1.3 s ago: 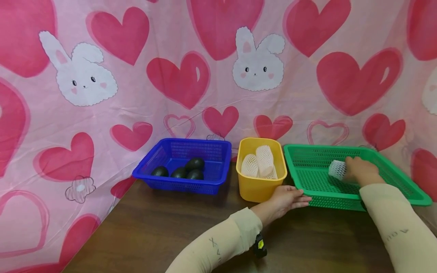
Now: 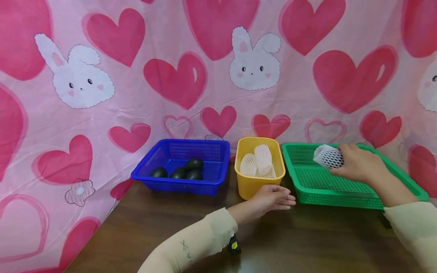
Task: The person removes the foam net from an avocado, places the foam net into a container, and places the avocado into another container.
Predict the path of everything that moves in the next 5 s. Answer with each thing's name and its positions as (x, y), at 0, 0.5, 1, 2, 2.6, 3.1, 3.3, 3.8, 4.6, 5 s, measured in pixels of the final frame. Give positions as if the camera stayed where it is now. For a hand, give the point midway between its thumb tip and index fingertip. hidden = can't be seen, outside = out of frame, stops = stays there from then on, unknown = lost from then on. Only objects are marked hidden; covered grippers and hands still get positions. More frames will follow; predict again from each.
dark green avocado: (333, 158) (320, 163) (303, 177) (272, 207) (261, 215) (259, 217) (259, 217) (259, 216) (263, 218) (264, 217)
white foam net: (330, 157) (318, 163) (300, 176) (269, 206) (259, 214) (256, 217) (256, 217) (257, 216) (261, 217) (262, 217)
left hand: (293, 194) (278, 189) (264, 189) (245, 204) (242, 212) (242, 216) (243, 217) (245, 214) (249, 214) (253, 212)
right hand: (338, 165) (324, 169) (306, 181) (274, 211) (264, 221) (260, 223) (259, 222) (259, 220) (271, 222) (271, 225)

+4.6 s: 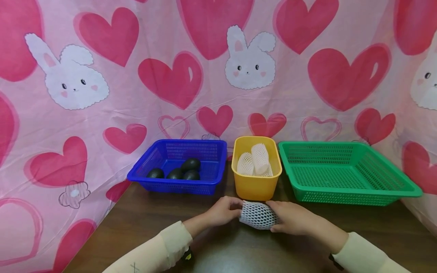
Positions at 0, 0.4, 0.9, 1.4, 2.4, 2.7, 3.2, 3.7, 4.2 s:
dark green avocado: (260, 216) (261, 216) (261, 216) (260, 216) (253, 212) (251, 210) (246, 206) (240, 205) (238, 205)
white foam net: (258, 215) (259, 215) (260, 214) (261, 214) (260, 215) (261, 214) (264, 212) (272, 208) (278, 199)
left hand: (247, 213) (250, 211) (252, 214) (255, 216) (249, 217) (248, 213) (245, 208) (240, 206) (236, 206)
right hand: (268, 220) (269, 223) (268, 223) (269, 224) (270, 223) (273, 222) (278, 218) (287, 215) (294, 207)

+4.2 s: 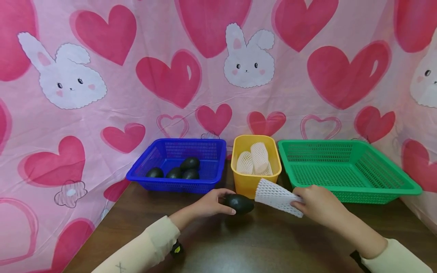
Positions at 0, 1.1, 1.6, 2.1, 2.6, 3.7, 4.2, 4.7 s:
dark green avocado: (238, 204) (234, 206) (233, 206) (231, 204) (230, 204) (218, 185) (206, 164) (199, 156)
white foam net: (278, 198) (256, 153) (251, 151) (248, 156) stops
left hand: (236, 205) (232, 208) (231, 208) (229, 206) (228, 205) (215, 186) (203, 166) (198, 156)
right hand: (294, 206) (266, 159) (256, 156) (252, 161) (250, 164) (255, 158) (247, 162) (228, 181)

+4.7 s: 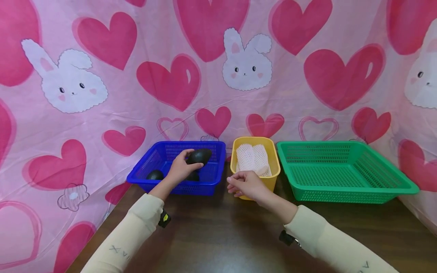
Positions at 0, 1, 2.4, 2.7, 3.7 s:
dark green avocado: (199, 158) (204, 160) (209, 171) stops
left hand: (197, 158) (203, 161) (210, 174) stops
right hand: (227, 182) (216, 183) stops

